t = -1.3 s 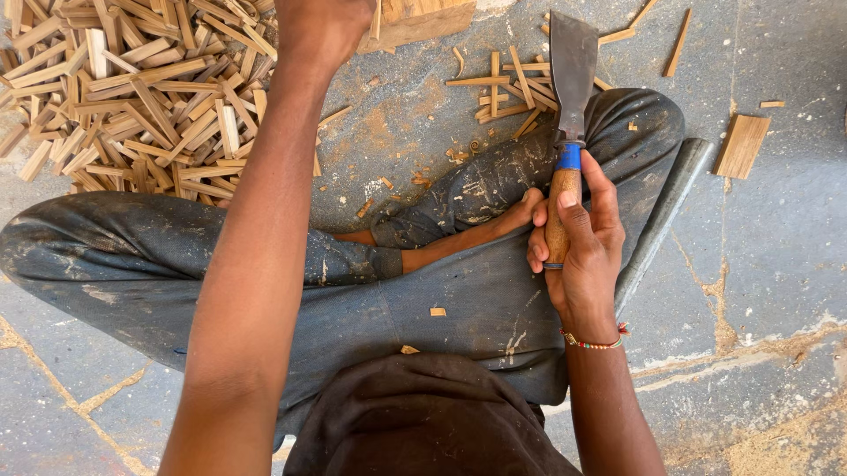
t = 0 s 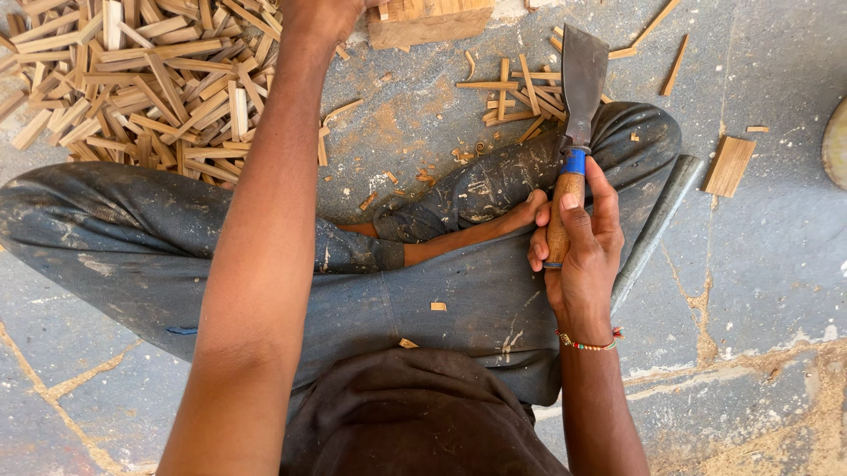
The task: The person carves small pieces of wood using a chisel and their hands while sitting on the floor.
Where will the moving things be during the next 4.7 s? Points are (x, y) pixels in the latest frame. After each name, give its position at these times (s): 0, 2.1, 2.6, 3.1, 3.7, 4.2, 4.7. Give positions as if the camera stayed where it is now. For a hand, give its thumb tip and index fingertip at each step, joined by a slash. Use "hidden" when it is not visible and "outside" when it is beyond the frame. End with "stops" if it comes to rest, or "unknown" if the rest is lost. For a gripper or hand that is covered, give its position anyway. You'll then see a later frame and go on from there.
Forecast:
wide chisel with wooden handle and blue band: (576, 149) (425, 137) (421, 141) (419, 131) (425, 134) (418, 140) (406, 86)
small thin wooden stick: (383, 9) hidden hidden outside stops
right hand: (568, 196)/(584, 158) (443, 179)/(439, 143) (441, 185)/(437, 152) (435, 170)/(435, 141) (441, 177)/(442, 142) (436, 183)/(434, 151) (419, 115)/(418, 93)

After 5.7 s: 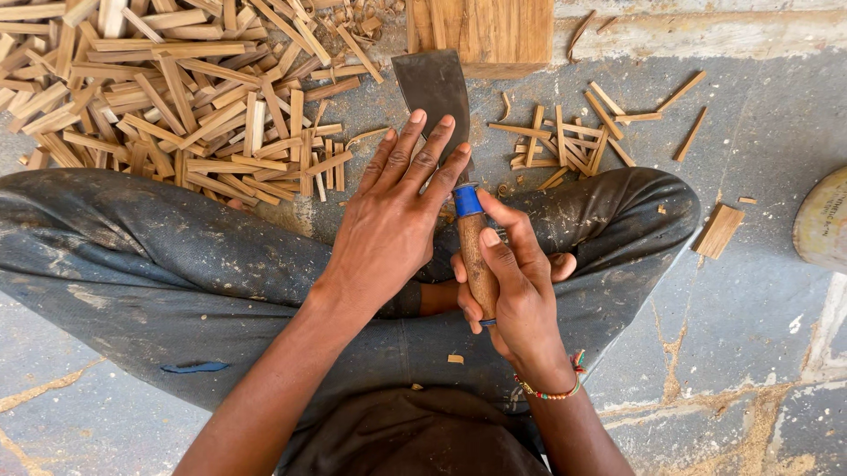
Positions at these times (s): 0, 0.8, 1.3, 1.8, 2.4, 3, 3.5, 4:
wide chisel with wooden handle and blue band: (462, 186) (448, 104) (651, 242) (643, 233) stops
small thin wooden stick: (438, 25) hidden hidden outside outside outside (420, 18) (413, 25)
left hand: (423, 200)/(463, 151) (410, 117)/(451, 70) (436, 37)/(422, 5) outside outside outside (396, 19)/(410, 9) outside/(386, 8)
right hand: (491, 231)/(477, 195) (472, 150)/(461, 118) (643, 287)/(654, 249) (636, 278)/(645, 244) (632, 278)/(644, 245) stops

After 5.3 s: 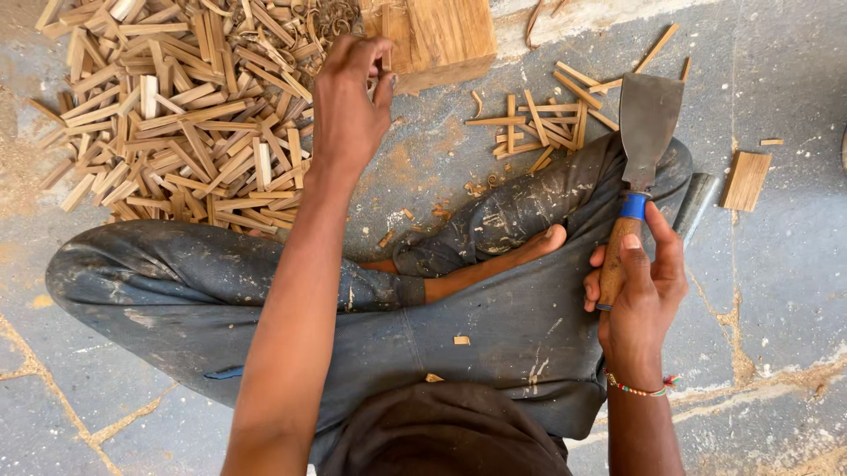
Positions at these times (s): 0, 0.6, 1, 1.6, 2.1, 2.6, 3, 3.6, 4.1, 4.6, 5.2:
wide chisel with wooden handle and blue band: (637, 193) (620, 195) (465, 194) (437, 180) (429, 148) (525, 127) (608, 180) (594, 171) (562, 183) (430, 183) (428, 188)
left hand: (385, 76)/(390, 48) (402, 65)/(394, 41) (416, 166)/(404, 115) (427, 202)/(434, 156) (415, 150)/(433, 106) (381, 84)/(380, 59) (410, 36)/(389, 26) (380, 23)/(382, 40) (346, 53)/(350, 59) (410, 198)/(418, 158) (406, 187)/(422, 155)
right hand: (631, 239)/(647, 204) (612, 244)/(627, 204) (484, 242)/(485, 199) (457, 223)/(454, 186) (441, 180)/(438, 158) (540, 179)/(538, 135) (609, 225)/(618, 187) (600, 217)/(608, 182) (566, 234)/(573, 190) (449, 226)/(444, 186) (442, 217)/(439, 189)

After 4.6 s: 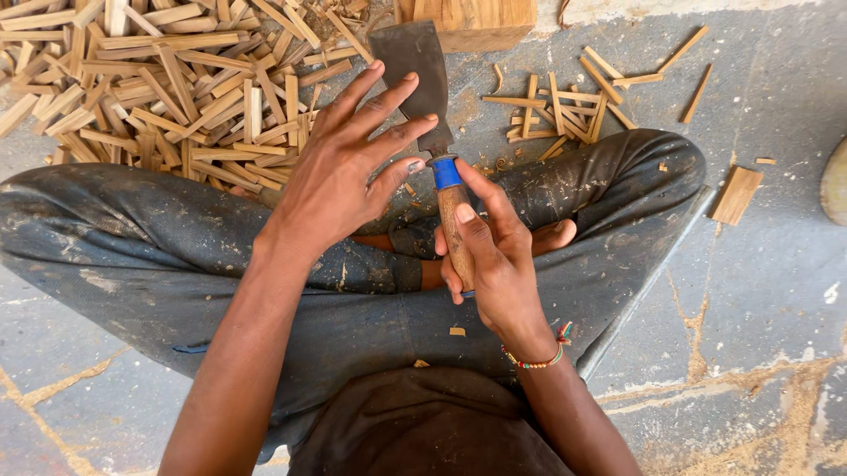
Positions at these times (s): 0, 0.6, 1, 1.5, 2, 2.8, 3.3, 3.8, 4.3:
wide chisel with wooden handle and blue band: (442, 159) (439, 163) (453, 82) (618, 195) (603, 187) (535, 173) (452, 169) (449, 159) (448, 155)
left hand: (416, 172)/(432, 130) (413, 159)/(437, 127) (420, 76)/(452, 44) (434, 15)/(427, 1) outside/(391, 1) outside (423, 176)/(445, 130) (418, 161)/(445, 127) (412, 152)/(450, 105)
right hand: (461, 208)/(456, 164) (455, 198)/(450, 166) (471, 116)/(465, 84) (616, 239)/(624, 197) (604, 233)/(610, 195) (542, 228)/(549, 180) (474, 214)/(465, 173) (473, 205)/(465, 167) (467, 185)/(459, 156)

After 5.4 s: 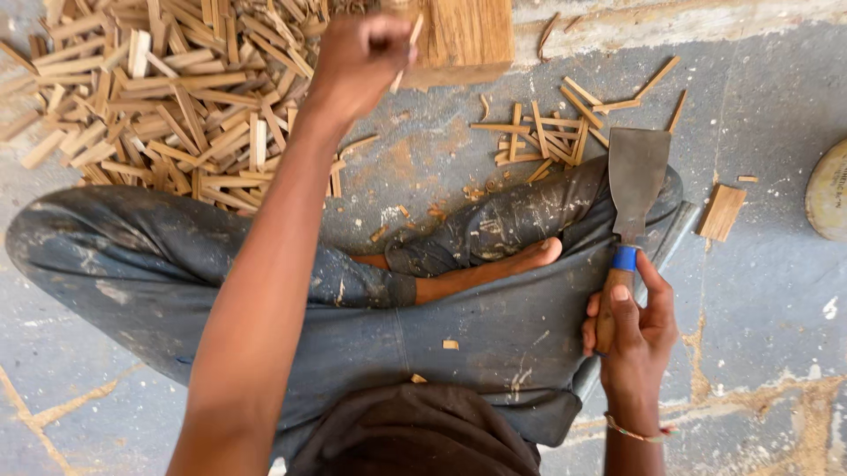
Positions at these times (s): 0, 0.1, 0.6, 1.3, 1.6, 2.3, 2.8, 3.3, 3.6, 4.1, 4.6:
wide chisel with wooden handle and blue band: (627, 243) (628, 243) (645, 239) (657, 241) stops
small thin wooden stick: (408, 53) (397, 83) (392, 130) (441, 142) (460, 165) (566, 41) stops
short pale wooden stick: hidden hidden hidden hidden hidden hidden hidden hidden hidden (352, 124) (360, 150)
left hand: (409, 56)/(409, 46) (397, 84)/(405, 68) (375, 128)/(391, 111) (395, 128)/(405, 86) (418, 139)/(424, 122) (354, 122)/(348, 96) (327, 139)/(341, 138) (328, 132)/(335, 140) (330, 146)/(337, 151) (345, 137)/(360, 121) (365, 144)/(370, 129)
right hand: (620, 289)/(636, 257) (620, 289)/(633, 257) (632, 268)/(646, 254) (635, 259)/(652, 257) (632, 256)/(648, 258) (635, 258)/(645, 257) (637, 257)/(646, 258) (638, 255)/(648, 257) (635, 255)/(646, 258) (640, 256)/(644, 260) (646, 256)/(649, 264)

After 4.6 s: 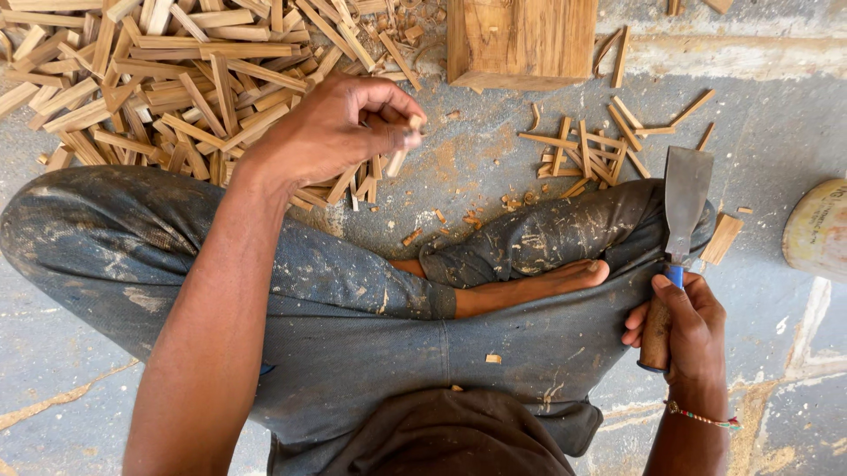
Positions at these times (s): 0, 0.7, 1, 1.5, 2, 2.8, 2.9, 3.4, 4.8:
wide chisel with wooden handle and blue band: (675, 263) (678, 265) (677, 263) (669, 264) (667, 279) (670, 266) (670, 267) (672, 262) (682, 262)
short pale wooden stick: (404, 147) (414, 131) (413, 126) (403, 123) (384, 141) outside outside (467, 1) (441, 108)
left hand: (413, 141)/(416, 124) (419, 124)/(438, 111) (415, 124)/(438, 102) (405, 121)/(419, 101) (391, 135)/(399, 129) (513, 7)/(522, 4) outside (458, 12)/outside (444, 122)/(462, 106)
right hand: (662, 277)/(659, 283) (664, 280)/(660, 284) (664, 280)/(659, 285) (647, 275)/(652, 280) (639, 283)/(634, 299) (642, 275)/(627, 288) (642, 277)/(625, 289) (646, 273)/(630, 287) (656, 269)/(646, 292)

